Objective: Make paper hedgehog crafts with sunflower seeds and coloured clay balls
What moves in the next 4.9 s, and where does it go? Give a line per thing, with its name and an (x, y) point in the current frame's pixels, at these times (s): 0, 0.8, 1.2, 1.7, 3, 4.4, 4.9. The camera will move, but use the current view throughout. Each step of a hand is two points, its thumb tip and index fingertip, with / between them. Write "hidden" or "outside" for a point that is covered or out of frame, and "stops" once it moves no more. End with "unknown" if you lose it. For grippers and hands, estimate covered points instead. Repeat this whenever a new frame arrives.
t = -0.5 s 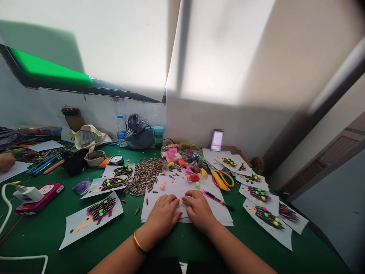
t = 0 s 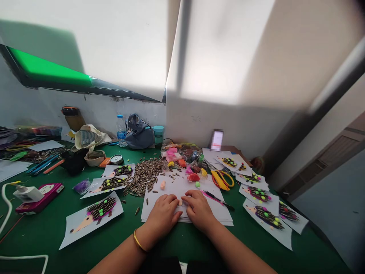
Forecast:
right hand: (190, 207)/(181, 199) (191, 206)/(181, 199) (190, 208)/(179, 200) (189, 209)/(178, 202) (191, 207)/(180, 202) (187, 211)/(177, 207) (188, 210)/(177, 205)

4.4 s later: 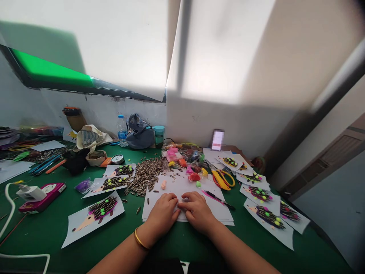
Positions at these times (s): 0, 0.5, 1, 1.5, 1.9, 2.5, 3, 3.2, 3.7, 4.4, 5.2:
left hand: (177, 210)/(180, 204) (177, 210)/(180, 204) (177, 211)/(180, 202) (177, 211)/(181, 204) (177, 211)/(181, 204) (177, 211)/(181, 205) (178, 211)/(181, 205) (178, 211)/(181, 205) (178, 211)/(181, 206) (177, 211)/(181, 198) (177, 211)/(180, 194)
right hand: (188, 210)/(178, 206) (189, 210)/(178, 204) (190, 209)/(179, 201) (190, 208)/(179, 202) (192, 208)/(180, 197) (190, 208)/(180, 206) (191, 208)/(180, 205) (191, 208)/(180, 205) (189, 210)/(179, 207) (189, 210)/(178, 205) (189, 211)/(177, 204)

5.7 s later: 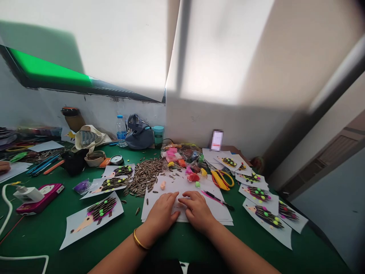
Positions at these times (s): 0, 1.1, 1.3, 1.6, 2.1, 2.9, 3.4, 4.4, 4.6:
left hand: (176, 212)/(180, 194) (178, 212)/(181, 202) (178, 212)/(182, 204) (179, 213)/(182, 204) (178, 212)/(182, 205) (178, 213)/(180, 206) stops
right hand: (189, 209)/(178, 202) (192, 206)/(181, 196) (192, 207)/(181, 199) (191, 207)/(180, 201) (189, 209)/(179, 207) (191, 208)/(181, 206) (190, 209)/(180, 210) (188, 213)/(176, 211) (189, 211)/(177, 208)

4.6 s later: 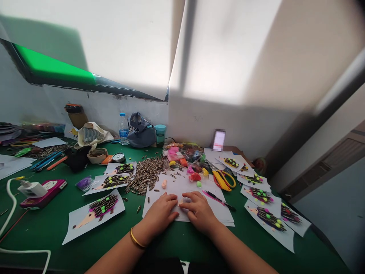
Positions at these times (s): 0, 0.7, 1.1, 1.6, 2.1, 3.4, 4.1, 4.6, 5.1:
left hand: (176, 214)/(180, 206) (177, 214)/(181, 207) (176, 214)/(180, 205) (177, 215)/(181, 205) (178, 217)/(182, 204) (179, 212)/(181, 205) (181, 202)/(183, 195) (183, 202)/(183, 191) (182, 204)/(182, 190)
right hand: (190, 210)/(178, 206) (189, 213)/(177, 207) (189, 213)/(177, 205) (193, 207)/(182, 196) (194, 206)/(183, 194) (192, 207)/(182, 205) (193, 205)/(183, 200) (195, 205)/(184, 197) (192, 207)/(182, 204)

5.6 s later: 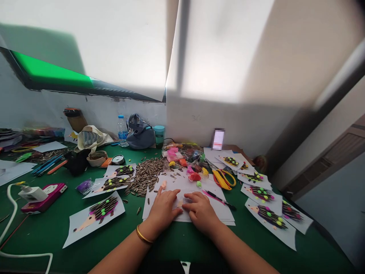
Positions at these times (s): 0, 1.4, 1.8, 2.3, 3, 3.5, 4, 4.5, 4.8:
left hand: (180, 209)/(181, 192) (173, 199)/(180, 193) (173, 199)/(180, 193) (173, 199)/(180, 193) (174, 199)/(180, 195) (172, 200)/(180, 196) (173, 200)/(180, 196) (173, 200)/(180, 196) (173, 201)/(181, 200)
right hand: (191, 210)/(181, 207) (188, 218)/(176, 210) (187, 218)/(175, 209) (188, 217)/(176, 207) (188, 216)/(176, 207) (188, 216)/(177, 209) (188, 215)/(178, 209) (188, 215)/(177, 205) (189, 210)/(180, 200)

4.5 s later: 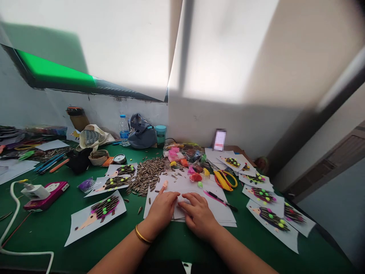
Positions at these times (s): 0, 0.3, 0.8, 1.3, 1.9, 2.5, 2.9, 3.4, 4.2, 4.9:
left hand: (175, 200)/(182, 196) (174, 201)/(182, 200) (176, 203)/(183, 205) (177, 203)/(183, 202) (179, 203)/(183, 203) (180, 203)/(184, 202) (177, 203)/(183, 202) stops
right hand: (189, 215)/(178, 205) (191, 211)/(181, 200) (193, 206)/(184, 196) (192, 206)/(185, 196) (191, 207)/(182, 200) (190, 208)/(182, 200) (191, 212)/(181, 204) (188, 217)/(177, 205) stops

